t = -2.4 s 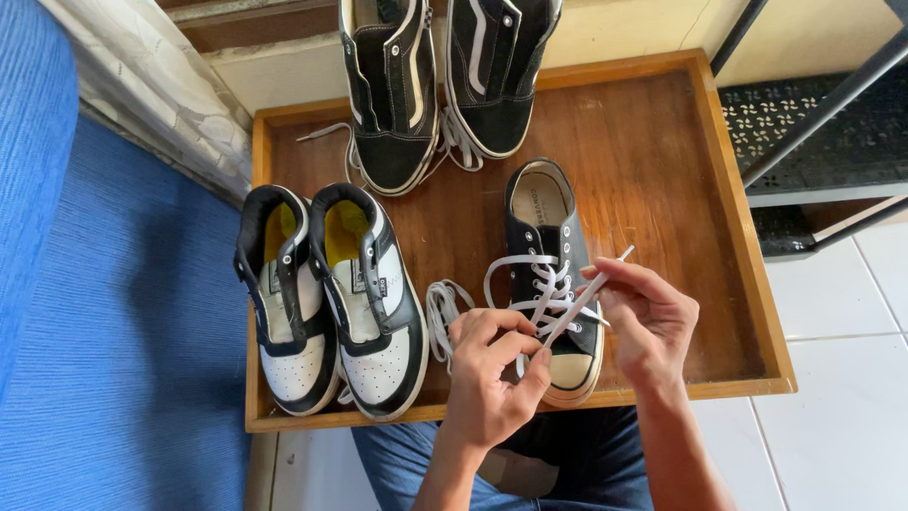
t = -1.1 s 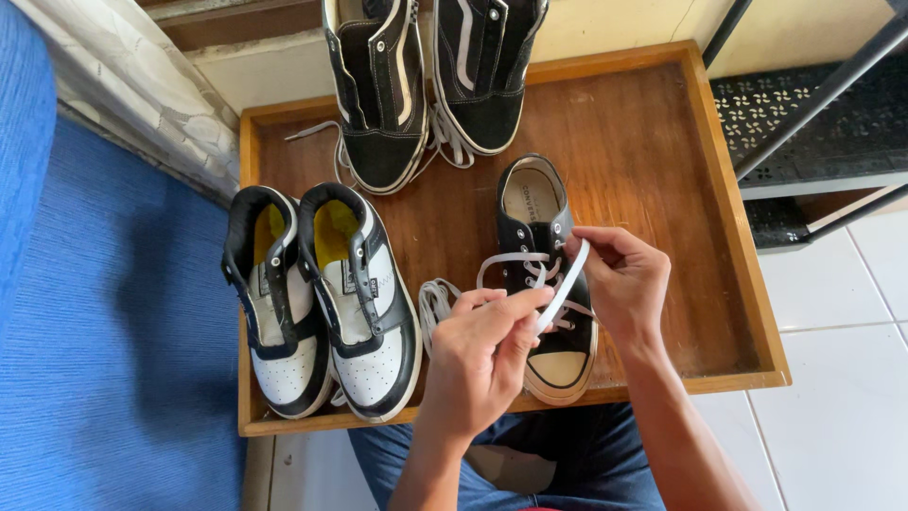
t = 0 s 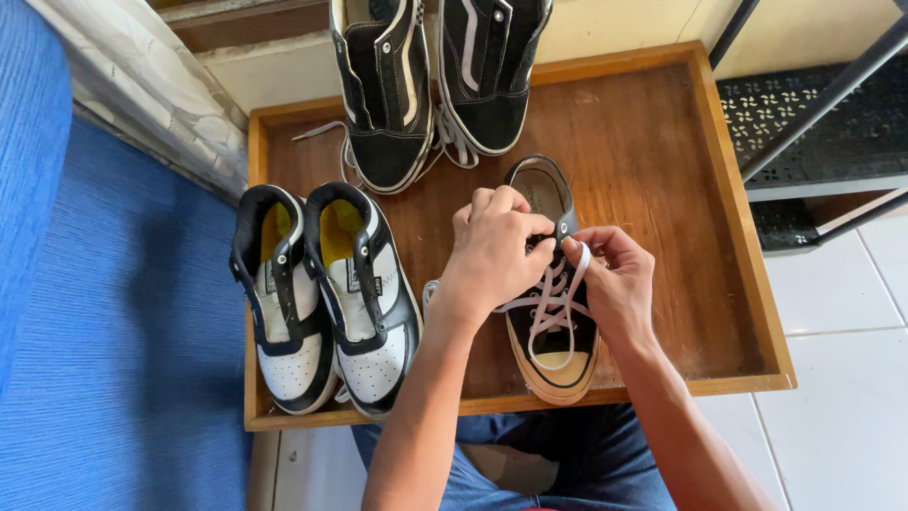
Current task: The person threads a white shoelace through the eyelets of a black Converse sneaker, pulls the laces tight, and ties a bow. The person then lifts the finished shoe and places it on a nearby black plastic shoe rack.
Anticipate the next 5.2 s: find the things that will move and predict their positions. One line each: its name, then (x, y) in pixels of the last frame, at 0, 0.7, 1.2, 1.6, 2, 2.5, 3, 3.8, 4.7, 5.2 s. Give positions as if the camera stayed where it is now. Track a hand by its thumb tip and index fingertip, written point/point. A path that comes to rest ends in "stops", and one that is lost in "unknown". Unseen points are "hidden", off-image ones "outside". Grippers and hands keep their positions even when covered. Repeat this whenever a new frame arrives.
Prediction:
white shoelace: (553, 301) (552, 299) (548, 289) (549, 290) (545, 295) (545, 293) (539, 290) (535, 289) (543, 294) (546, 297)
left hand: (548, 246)/(553, 231) (541, 247)/(539, 243) (484, 264)/(491, 271) (517, 248)/(503, 250) (520, 252)/(508, 252) (525, 275)/(511, 274) (477, 293)/(471, 296) (444, 336)/(447, 336) (581, 392)/(576, 380) (508, 294)/(509, 263)
right hand: (567, 243)/(572, 243) (570, 244)/(573, 241) (576, 242)/(576, 237) (576, 245)/(578, 251) (574, 249)/(574, 252) (577, 248)/(580, 248) (564, 254)/(573, 255) (567, 269)/(568, 257) (575, 307)/(568, 303) (628, 300)/(616, 290)

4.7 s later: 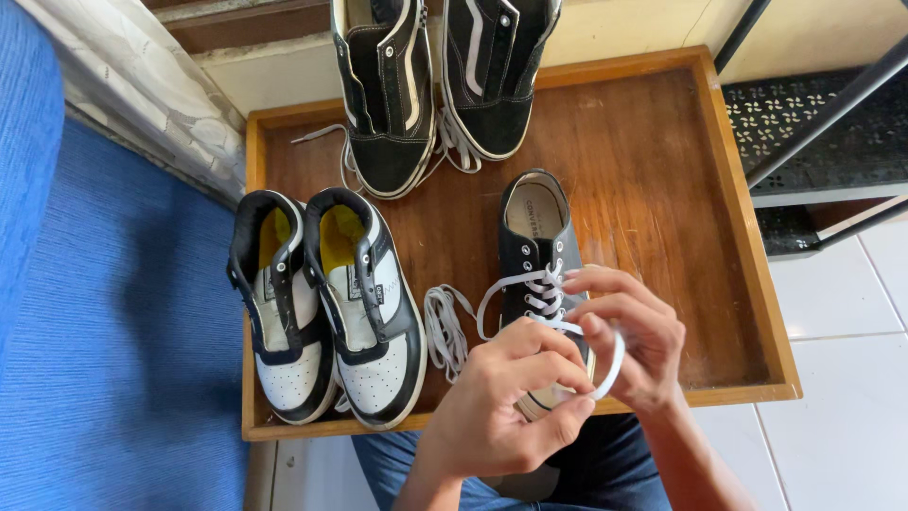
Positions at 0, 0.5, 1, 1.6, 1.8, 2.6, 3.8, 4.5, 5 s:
left hand: (587, 405)/(583, 392) (512, 301)/(512, 269) (517, 283)/(515, 276) (536, 326)/(533, 309) (520, 337)/(519, 321) (550, 366)/(560, 362) (542, 342)/(547, 324) (521, 319)/(526, 304) (549, 361)/(543, 298)
right hand: (581, 316)/(573, 311) (633, 307)/(620, 296) (615, 321)/(610, 298) (549, 299)/(528, 307) (570, 288)/(553, 299) (588, 296)/(580, 298) (564, 329)/(548, 340) (621, 297)/(606, 305) (561, 355)/(566, 332)

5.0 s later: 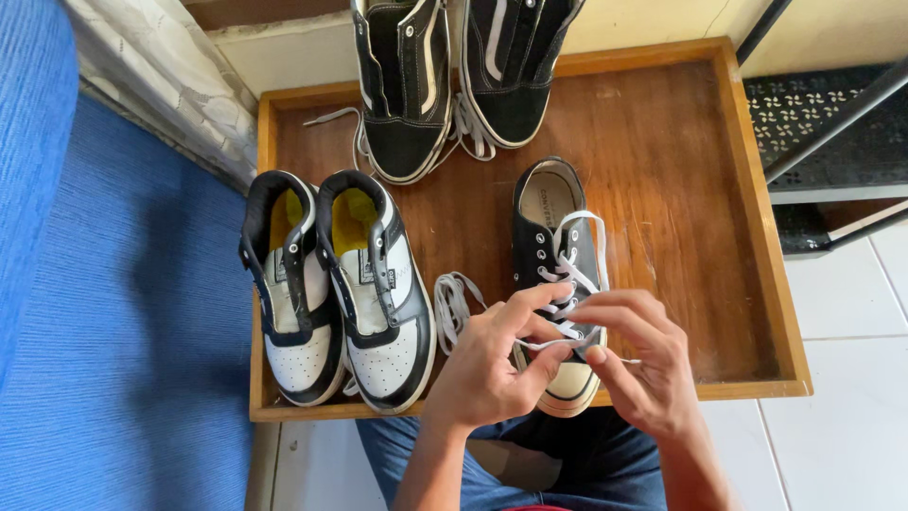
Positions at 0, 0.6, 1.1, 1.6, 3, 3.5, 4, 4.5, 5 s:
left hand: (568, 352)/(564, 289) (541, 316)/(538, 295) (537, 299)/(537, 280) (518, 266)/(511, 256) (529, 270)/(524, 262) (533, 268)/(528, 253) (536, 265)/(536, 256) (525, 265)/(529, 254) (507, 268)/(519, 252)
right hand: (581, 346)/(586, 324) (580, 323)/(583, 317) (559, 336)/(561, 325) (552, 346)/(562, 340) (569, 238)/(568, 224) (564, 260)/(559, 247) (557, 265)/(552, 254) (591, 245)/(591, 239) (709, 246)/(704, 257)

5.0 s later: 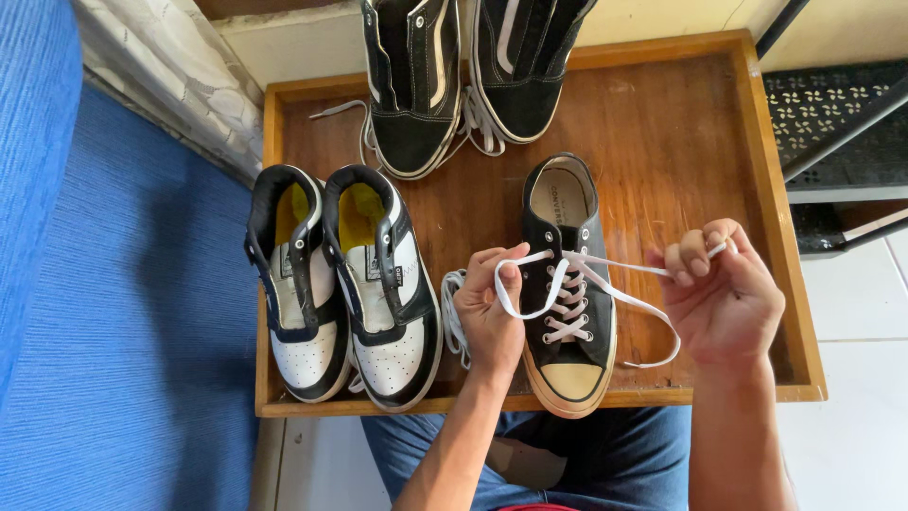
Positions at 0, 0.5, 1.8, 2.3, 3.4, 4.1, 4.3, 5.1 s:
left hand: (514, 268)/(526, 252) (498, 263)/(506, 236) (511, 261)/(511, 253) (515, 253)/(515, 244) (539, 272)/(536, 245) (548, 264)/(558, 258) (528, 261)/(539, 254) (531, 237)/(538, 228)
right hand: (723, 248)/(718, 259) (728, 247)/(722, 260) (580, 258)/(592, 250) (596, 260)/(612, 256) (720, 264)/(707, 268) (609, 268)/(606, 246) (588, 292)/(604, 277) (601, 196)/(603, 230)

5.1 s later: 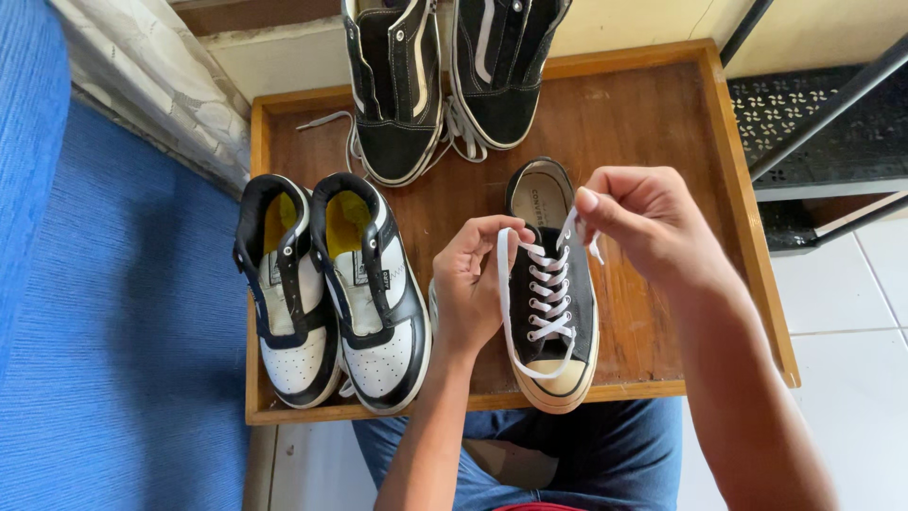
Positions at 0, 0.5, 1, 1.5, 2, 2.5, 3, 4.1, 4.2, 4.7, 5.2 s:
left hand: (514, 236)/(521, 228) (477, 237)/(498, 225) (518, 267)/(521, 247) (533, 327)/(535, 270) (536, 264)/(543, 218) (513, 255)/(532, 232) (516, 251)/(522, 220) (512, 258)/(522, 226) stops
right hand: (578, 194)/(582, 228) (694, 242)/(689, 269) (742, 271)/(672, 250) (642, 269)/(637, 259) (686, 281)/(686, 205) (858, 264)/(766, 240) (593, 279)/(601, 274) (571, 228)/(565, 217) (572, 230)/(564, 220) (550, 236)/(548, 226) (544, 249)/(546, 241)

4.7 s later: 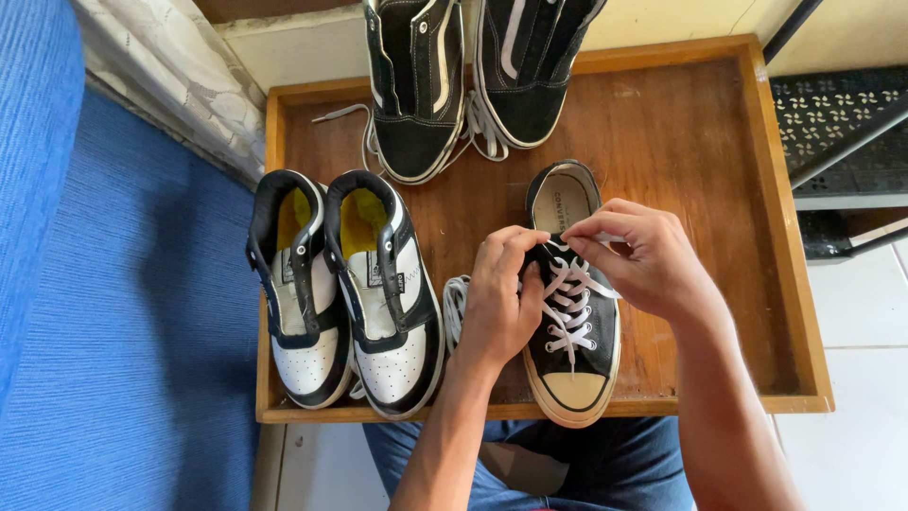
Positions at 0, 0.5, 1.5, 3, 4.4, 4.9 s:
left hand: (534, 265)/(543, 235) (536, 264)/(542, 234) (533, 258)/(541, 233) (540, 262)/(544, 230) (417, 262)/(429, 268) (529, 259)/(522, 254)
right hand: (574, 243)/(571, 233) (566, 256)/(568, 248) (570, 242)/(568, 237) (578, 252)/(554, 239) (598, 230)/(593, 232) (586, 238)/(589, 235)

